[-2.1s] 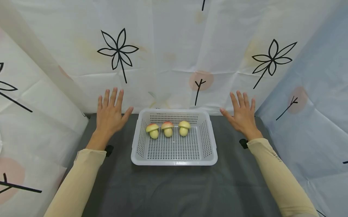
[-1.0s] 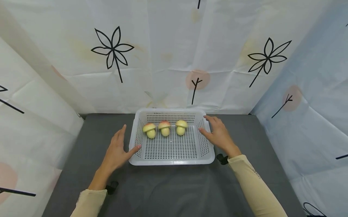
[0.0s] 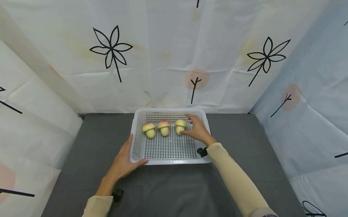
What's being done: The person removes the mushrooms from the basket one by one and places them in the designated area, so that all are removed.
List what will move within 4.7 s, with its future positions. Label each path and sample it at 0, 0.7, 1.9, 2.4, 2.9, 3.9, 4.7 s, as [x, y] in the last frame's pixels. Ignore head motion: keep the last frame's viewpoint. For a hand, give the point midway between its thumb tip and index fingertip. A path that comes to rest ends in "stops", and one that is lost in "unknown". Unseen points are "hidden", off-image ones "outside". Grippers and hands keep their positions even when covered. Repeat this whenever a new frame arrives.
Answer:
yellow toy mushroom with reddish cap: [181, 127] [181, 127] [180, 126] [180, 124] [182, 120] [203, 116] [218, 117]
right hand: [181, 124] [180, 125] [179, 128] [178, 125] [180, 123] [202, 118] [217, 119]

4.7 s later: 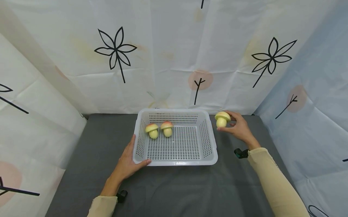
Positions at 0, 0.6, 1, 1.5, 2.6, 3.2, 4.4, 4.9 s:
yellow toy mushroom with reddish cap: [222, 119] [221, 126] [219, 129] [218, 130] stops
right hand: [221, 120] [220, 127] [218, 131] [218, 132] [218, 133] [217, 133] [212, 122] [193, 121]

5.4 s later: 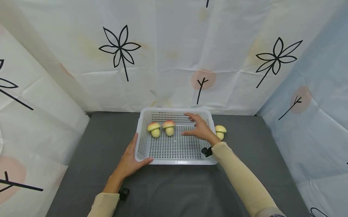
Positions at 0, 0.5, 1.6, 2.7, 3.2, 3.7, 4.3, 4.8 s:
yellow toy mushroom with reddish cap: [169, 127] [169, 127] [169, 127] [168, 127] [169, 125] [172, 123] [179, 122] [189, 120]
right hand: [182, 124] [174, 127] [168, 128] [168, 128] [168, 127] [170, 125] [178, 124] [188, 123]

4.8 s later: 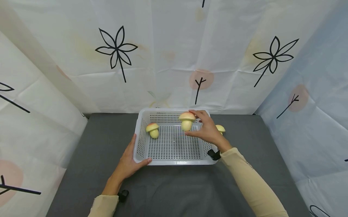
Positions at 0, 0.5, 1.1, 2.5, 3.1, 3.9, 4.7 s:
yellow toy mushroom with reddish cap: [187, 121] [195, 121] [208, 122] [233, 126] [233, 132] stops
right hand: [186, 123] [194, 123] [208, 124] [234, 127] [234, 133] [231, 133] [231, 134]

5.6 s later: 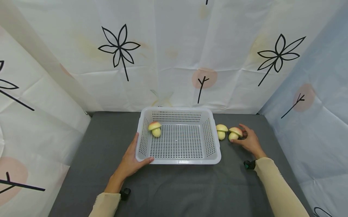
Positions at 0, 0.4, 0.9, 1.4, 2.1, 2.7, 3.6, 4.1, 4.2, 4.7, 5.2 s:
right hand: [236, 132] [238, 129] [238, 124] [230, 120] [208, 120] [189, 123] [170, 129] [162, 131] [161, 130] [156, 130] [154, 131]

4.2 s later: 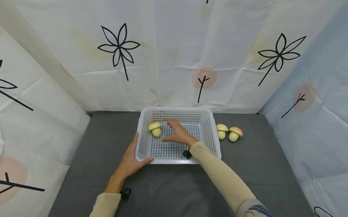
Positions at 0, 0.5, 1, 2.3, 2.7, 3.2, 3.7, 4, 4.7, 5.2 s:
yellow toy mushroom with reddish cap: [155, 128] [155, 128] [155, 128] [155, 128] [155, 127] [157, 126] [163, 123] [171, 121] [196, 118] [215, 119]
right hand: [161, 130] [156, 130] [154, 131] [154, 130] [153, 129] [155, 128] [162, 125] [169, 123] [195, 120] [215, 121]

